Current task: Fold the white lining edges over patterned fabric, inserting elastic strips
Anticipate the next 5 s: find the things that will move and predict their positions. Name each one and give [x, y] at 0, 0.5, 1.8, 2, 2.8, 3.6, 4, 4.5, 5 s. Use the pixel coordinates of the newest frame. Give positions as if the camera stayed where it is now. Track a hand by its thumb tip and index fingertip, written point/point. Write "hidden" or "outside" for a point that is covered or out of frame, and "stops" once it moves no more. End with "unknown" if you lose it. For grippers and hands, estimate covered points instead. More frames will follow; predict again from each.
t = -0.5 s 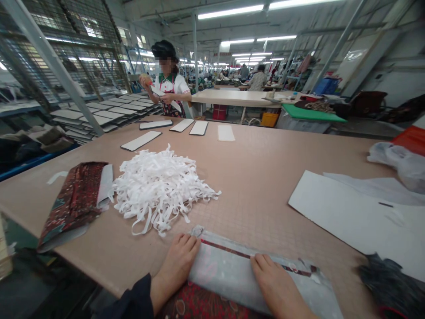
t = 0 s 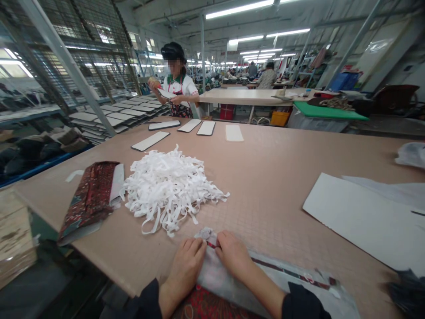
patterned fabric with white lining: [242, 291] [236, 288] [232, 284] [233, 282] [234, 279] [239, 287] [250, 285] [260, 302] [257, 287]
left hand: [201, 252]/[208, 245] [200, 253]/[207, 243] [201, 251]/[206, 244] [202, 250]/[205, 244] [202, 249]/[206, 240] [201, 247]/[209, 240] [199, 241]/[214, 239] [223, 255]/[224, 258] [238, 313]/[237, 317]
right hand: [221, 247]/[217, 247] [212, 235]/[203, 230] [209, 235]/[204, 240] [208, 234]/[205, 239] [209, 233]/[205, 233] [218, 243]/[212, 244] [301, 282]/[288, 279] outside/[308, 312] [285, 276]/[277, 270]

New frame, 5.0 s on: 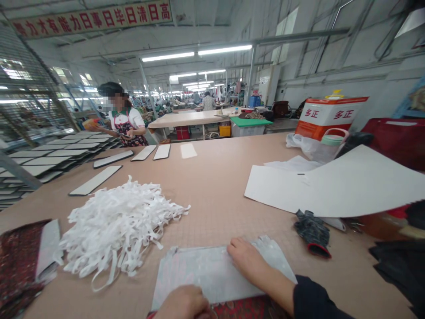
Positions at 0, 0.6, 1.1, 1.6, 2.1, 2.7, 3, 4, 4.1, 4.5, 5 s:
patterned fabric with white lining: hidden [223, 276] [208, 265] [194, 257] [211, 271] stops
white elastic strip: hidden hidden hidden hidden [237, 209] [217, 239] [209, 246] [207, 254] [207, 254] [210, 253] [212, 252]
left hand: [205, 312]/[206, 317] [201, 272]/[201, 268] [178, 270]/[176, 267] [176, 248]/[177, 235] [168, 224]/[169, 214] [200, 241]/[202, 248] [180, 251]/[176, 261] [168, 262]/[168, 267] [167, 262]/[168, 267] [169, 263]/[174, 260] [174, 271]/[190, 258]
right hand: [236, 256]/[232, 256] [253, 271]/[239, 253] [209, 226]/[205, 228] [179, 217]/[180, 221] [230, 206]/[231, 211] [230, 245]/[229, 242] [238, 245]/[245, 255] [239, 249]/[242, 258] [239, 249]/[242, 257] [239, 249]/[242, 256] [239, 246]/[241, 253]

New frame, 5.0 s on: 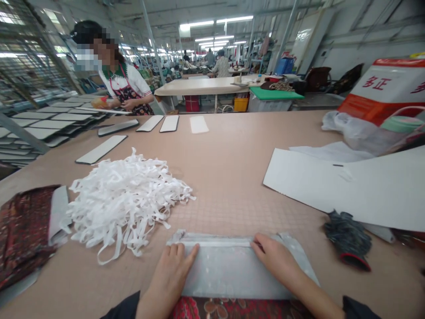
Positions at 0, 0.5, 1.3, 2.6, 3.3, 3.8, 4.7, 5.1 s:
patterned fabric with white lining: [226, 276] [226, 276] [226, 276] [226, 276] [239, 277] [269, 273] [280, 270] [280, 270]
white elastic strip: [222, 244] [228, 243] [230, 241] [228, 239] [236, 243] [235, 241] [241, 239] [241, 239]
left hand: [179, 259]/[197, 246] [198, 253]/[215, 243] [231, 253]/[242, 245] [238, 252]/[254, 243] [180, 255]/[191, 246] [259, 246]/[266, 241] [282, 241]/[286, 240] [280, 242]/[289, 238]
right hand: [254, 242]/[255, 249] [256, 242]/[256, 247] [291, 242]/[290, 246] [286, 241]/[277, 240] [297, 252]/[285, 249] [306, 249]/[301, 250] [297, 238]/[293, 236] [293, 234]/[291, 235]

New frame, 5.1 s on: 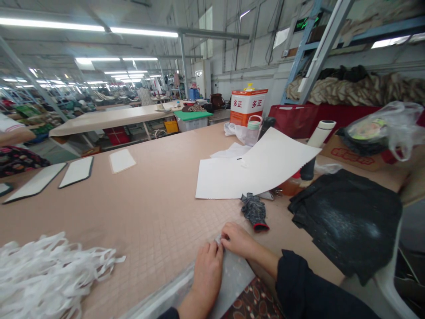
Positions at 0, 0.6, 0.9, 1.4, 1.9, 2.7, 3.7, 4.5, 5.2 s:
patterned fabric with white lining: [209, 297] [210, 296] [209, 296] [210, 298] [205, 301] outside outside outside outside
left hand: [217, 256]/[223, 246] [217, 257]/[223, 247] [216, 257]/[223, 245] [216, 257]/[223, 246] [214, 260]/[219, 254] outside outside outside outside
right hand: [225, 240]/[224, 242] [226, 240]/[223, 240] [223, 239]/[223, 239] [223, 236]/[220, 235] [223, 252]/[215, 252] [229, 262]/[215, 258] outside outside outside

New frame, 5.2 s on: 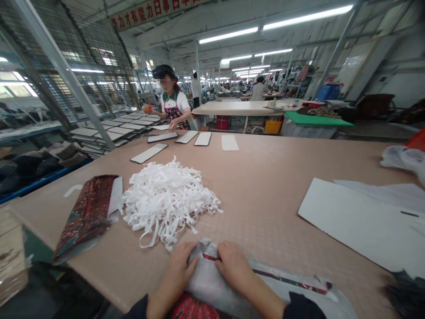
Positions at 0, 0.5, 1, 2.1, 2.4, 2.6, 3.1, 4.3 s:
patterned fabric with white lining: [239, 297] [238, 300] [233, 295] [233, 294] [234, 294] [235, 294] [242, 294] [253, 292]
left hand: [196, 258]/[198, 245] [201, 261]/[202, 262] [198, 254]/[199, 252] [199, 259]/[206, 251] [199, 260]/[206, 251] [199, 260]/[206, 251] [199, 256]/[209, 252] [241, 316]/[240, 317]
right hand: [223, 260]/[218, 258] [216, 271]/[213, 264] [208, 248]/[200, 249] [206, 243]/[202, 245] [206, 244]/[202, 244] [206, 242]/[203, 241] [239, 271]/[233, 269] [285, 277]/[277, 274]

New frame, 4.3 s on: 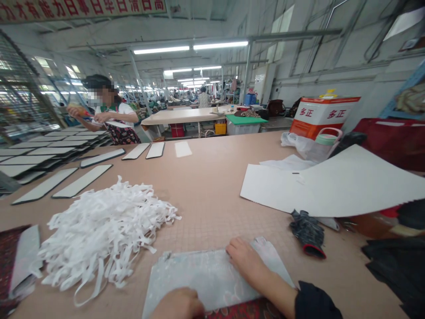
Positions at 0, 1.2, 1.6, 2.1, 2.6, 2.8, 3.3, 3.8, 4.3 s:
patterned fabric with white lining: hidden [189, 278] [209, 283] stops
white elastic strip: hidden hidden hidden [223, 188] [208, 241] [211, 241] [209, 247] [197, 251] [207, 253]
left hand: [200, 313]/[200, 314] [159, 268]/[164, 263] [145, 232]/[150, 226] [139, 237]/[145, 231] [212, 248]/[214, 231] [210, 240]/[209, 249] [212, 246]/[214, 257] [190, 235]/[189, 246] [156, 256]/[155, 262]
right hand: [234, 255]/[229, 255] [179, 254]/[178, 254] [169, 210]/[166, 212] [230, 182]/[228, 187] [211, 237]/[211, 238] [222, 236]/[214, 233] [210, 244]/[203, 248] [204, 249]/[203, 259] [248, 248]/[253, 259]

